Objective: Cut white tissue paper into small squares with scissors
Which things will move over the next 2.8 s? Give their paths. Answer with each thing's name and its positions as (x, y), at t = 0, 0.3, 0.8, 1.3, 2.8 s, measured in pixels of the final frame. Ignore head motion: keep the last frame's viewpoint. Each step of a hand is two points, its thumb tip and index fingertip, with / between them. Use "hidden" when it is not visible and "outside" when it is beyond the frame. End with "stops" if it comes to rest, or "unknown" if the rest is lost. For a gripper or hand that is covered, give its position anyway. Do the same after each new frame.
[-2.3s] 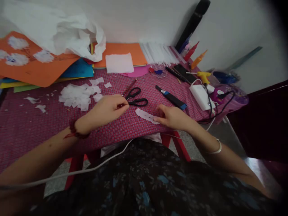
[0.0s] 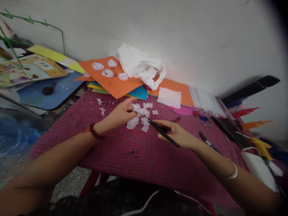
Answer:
black-handled scissors: (158, 128) (156, 127) (159, 124) (161, 122) (155, 122)
left hand: (138, 114)/(141, 99) (138, 113)/(139, 99) (139, 114)/(141, 105) (136, 108)/(131, 109) (137, 108)/(134, 109)
right hand: (155, 137)/(149, 123) (154, 134)/(148, 122) (156, 131)/(151, 122) (159, 128)/(155, 124) (153, 127)/(149, 125)

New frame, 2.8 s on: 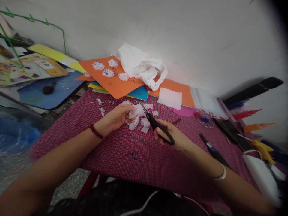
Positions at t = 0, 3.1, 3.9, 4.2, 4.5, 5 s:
black-handled scissors: (155, 124) (175, 152) (190, 115) (187, 118) (190, 128) (183, 131)
right hand: (153, 128)/(149, 126) (199, 187)/(190, 167) (192, 124)/(194, 116) (192, 127)/(189, 119) (200, 139)/(193, 132) (195, 143)/(192, 136)

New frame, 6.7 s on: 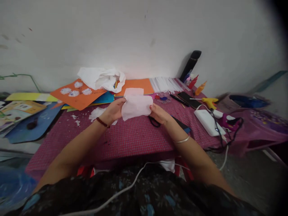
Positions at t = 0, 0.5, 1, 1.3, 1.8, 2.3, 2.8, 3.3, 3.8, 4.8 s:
white tissue sheet: (137, 107) (129, 119) (133, 117) (132, 119) (128, 113) (128, 118) (129, 117) (128, 119) (127, 120) (126, 117)
left hand: (128, 101)/(134, 97) (125, 110)/(124, 110) (118, 103)/(127, 109) (127, 113)/(130, 112) (116, 104)/(122, 104) (125, 116)/(127, 114) (123, 111)/(124, 111) (118, 111)/(120, 107) (116, 109)/(115, 109) unknown
right hand: (148, 107)/(142, 104) (134, 111)/(135, 112) (141, 105)/(141, 109) (138, 108)/(137, 111) (136, 112)/(138, 114) (137, 111)/(137, 113) (136, 111)/(137, 112) (140, 112)/(139, 111) (141, 113)/(141, 114) (138, 116)/(137, 119)

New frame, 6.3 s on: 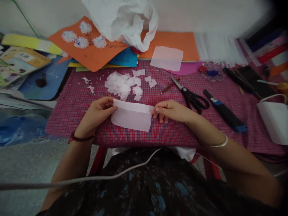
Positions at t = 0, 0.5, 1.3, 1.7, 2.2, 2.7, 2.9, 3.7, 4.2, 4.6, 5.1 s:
white tissue sheet: (132, 115) (132, 116) (132, 116) (132, 116) (133, 116) (129, 115) (132, 112) (165, 111) (158, 135) (158, 126) (157, 126)
left hand: (119, 108)/(118, 103) (118, 114)/(121, 98) (118, 113)/(121, 99) (117, 113)/(121, 99) (119, 112)/(122, 99) (122, 116)/(121, 103) (123, 116)/(122, 114) (147, 105)/(147, 103) (141, 143)/(146, 143) (145, 130)/(136, 136) (147, 120)/(142, 117)
right hand: (153, 112)/(153, 116) (153, 113)/(153, 116) (151, 124)/(143, 123) (151, 123)/(145, 124) (151, 114)/(145, 109) (128, 104)/(123, 100) (136, 99)/(129, 96) (186, 97)/(181, 96) (181, 142)/(174, 142) (174, 127)/(173, 127) (174, 125)/(170, 114)

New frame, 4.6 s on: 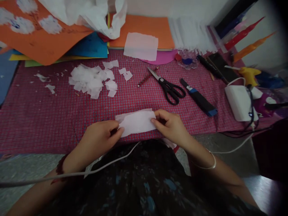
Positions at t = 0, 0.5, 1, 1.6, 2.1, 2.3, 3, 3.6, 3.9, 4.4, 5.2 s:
black-handled scissors: (166, 86) (166, 86) (166, 86) (166, 86) (167, 87) (166, 87) (137, 86) (129, 89) (126, 87) (130, 83) (128, 87)
white tissue sheet: (136, 122) (135, 122) (139, 122) (136, 124) (110, 79) (97, 72) (70, 59) (74, 63) (82, 63) (88, 67) (92, 70)
left hand: (123, 128)/(112, 137) (122, 117)/(118, 115) (131, 117)/(130, 113) (133, 117)/(135, 113) (110, 81)/(112, 79) (100, 75)/(102, 64) (73, 64)/(66, 45) (78, 66)/(71, 46) (91, 73)/(79, 49) (96, 75)/(83, 50) (103, 81)/(99, 63)
right hand: (152, 120)/(152, 121) (153, 119)/(148, 107) (152, 115)/(148, 105) (145, 115)/(144, 115) (171, 95)/(170, 86) (172, 95)/(169, 86) (153, 98)/(131, 88) (148, 95)/(128, 94) (147, 90)/(126, 94) (149, 82)/(129, 93) (147, 87)/(129, 98)

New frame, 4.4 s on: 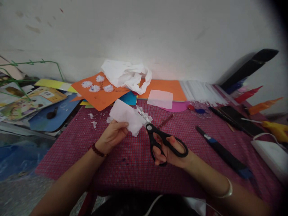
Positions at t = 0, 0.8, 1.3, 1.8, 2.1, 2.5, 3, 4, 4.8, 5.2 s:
black-handled scissors: (156, 134) (154, 137) (154, 136) (154, 134) (155, 133) (155, 133) (160, 132) (182, 158) (189, 158) (189, 158)
white tissue sheet: (127, 116) (129, 119) (133, 125) (135, 123) (137, 121) (138, 123) (145, 130) (133, 125) (144, 133) (163, 120)
left hand: (131, 122)/(127, 107) (135, 127)/(134, 115) (142, 136)/(142, 132) (141, 130)/(143, 129) (137, 119)/(140, 120) (141, 123)/(139, 130) (143, 128)/(144, 132) (128, 117)/(132, 115) (145, 141)/(147, 128) (150, 148)/(151, 138)
right hand: (172, 136)/(154, 140) (170, 140)/(153, 144) (168, 141)/(150, 141) (168, 139)/(151, 141) (168, 138)/(153, 140) (169, 137)/(152, 140) (169, 134)/(157, 141) (185, 169)/(175, 148) (147, 144)/(143, 138) (168, 112)/(173, 113)

